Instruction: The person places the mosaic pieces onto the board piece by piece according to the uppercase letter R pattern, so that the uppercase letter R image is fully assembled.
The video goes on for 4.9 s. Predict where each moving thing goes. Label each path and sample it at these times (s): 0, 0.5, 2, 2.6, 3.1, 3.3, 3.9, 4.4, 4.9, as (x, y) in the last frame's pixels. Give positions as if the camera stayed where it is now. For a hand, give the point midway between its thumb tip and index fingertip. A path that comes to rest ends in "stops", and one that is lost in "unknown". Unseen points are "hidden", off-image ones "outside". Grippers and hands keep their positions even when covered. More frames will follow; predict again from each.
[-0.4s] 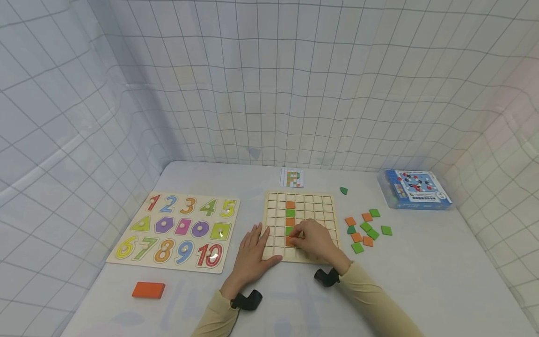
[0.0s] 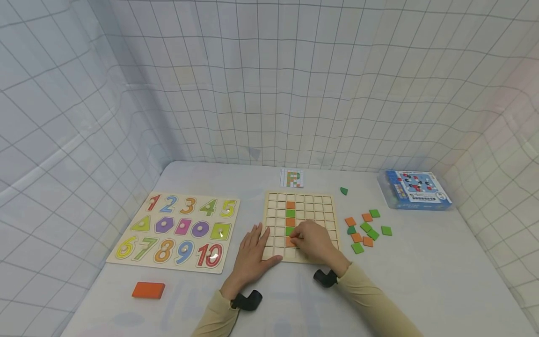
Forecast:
light green square tile: (357, 248) (357, 248) hidden hidden (358, 246) (358, 246) (358, 246) (358, 246) (333, 243)
right hand: (282, 240) (282, 241) (336, 231) (346, 243) (348, 248) (348, 249) (348, 249) (348, 248) (325, 245)

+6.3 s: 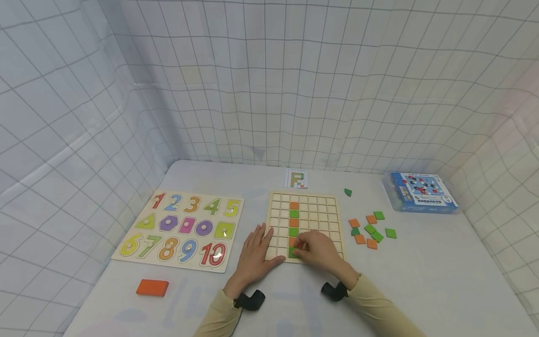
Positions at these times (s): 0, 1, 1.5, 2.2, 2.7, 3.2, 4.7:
right hand: (285, 251) (288, 252) (322, 221) (366, 202) (371, 206) (370, 211) (369, 211)

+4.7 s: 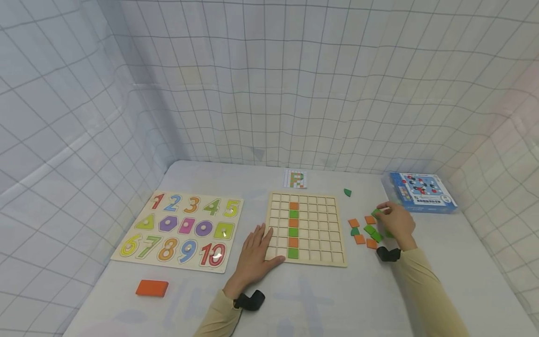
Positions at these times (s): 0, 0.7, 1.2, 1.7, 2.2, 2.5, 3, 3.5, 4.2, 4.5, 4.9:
light green square tile: (377, 213) (339, 198) (310, 204) (303, 206) stops
right hand: (368, 212) (332, 201) (302, 203) (295, 204) (295, 205) (295, 205) (301, 204) (323, 197) (344, 206) (345, 212) (345, 217)

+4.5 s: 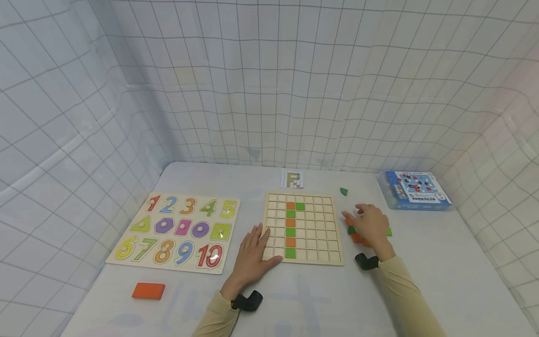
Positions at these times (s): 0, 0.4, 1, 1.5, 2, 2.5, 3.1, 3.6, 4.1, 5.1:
orange square tile: (349, 222) (349, 222) (350, 222) (350, 220) (349, 220) (349, 219) (332, 209) (314, 205) (309, 206) (310, 207)
right hand: (341, 211) (341, 216) (341, 221) (341, 222) (341, 221) (339, 220) (323, 210) (305, 204) stops

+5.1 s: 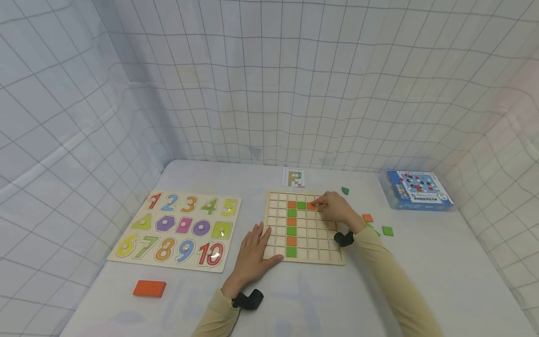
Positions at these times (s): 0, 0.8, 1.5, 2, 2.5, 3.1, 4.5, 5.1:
dark green cut-corner tile: (352, 230) (352, 230) (352, 230) (353, 227) (350, 228) (349, 227) (329, 202) (320, 204)
right hand: (306, 205) (332, 205) (340, 225) (340, 229) (339, 229) (341, 229) (319, 204) (311, 205)

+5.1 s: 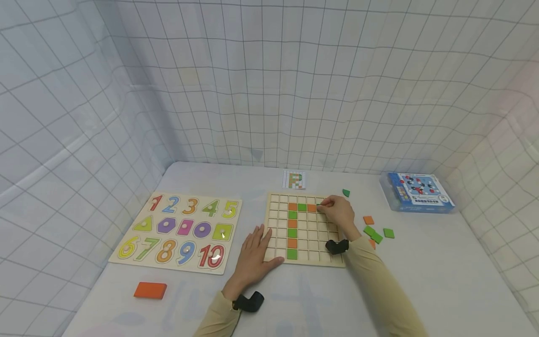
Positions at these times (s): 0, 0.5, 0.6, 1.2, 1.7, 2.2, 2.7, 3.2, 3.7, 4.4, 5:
right hand: (311, 207) (311, 208) (312, 208) (312, 209) (318, 206) (345, 202) (362, 211) (363, 220) (363, 228) stops

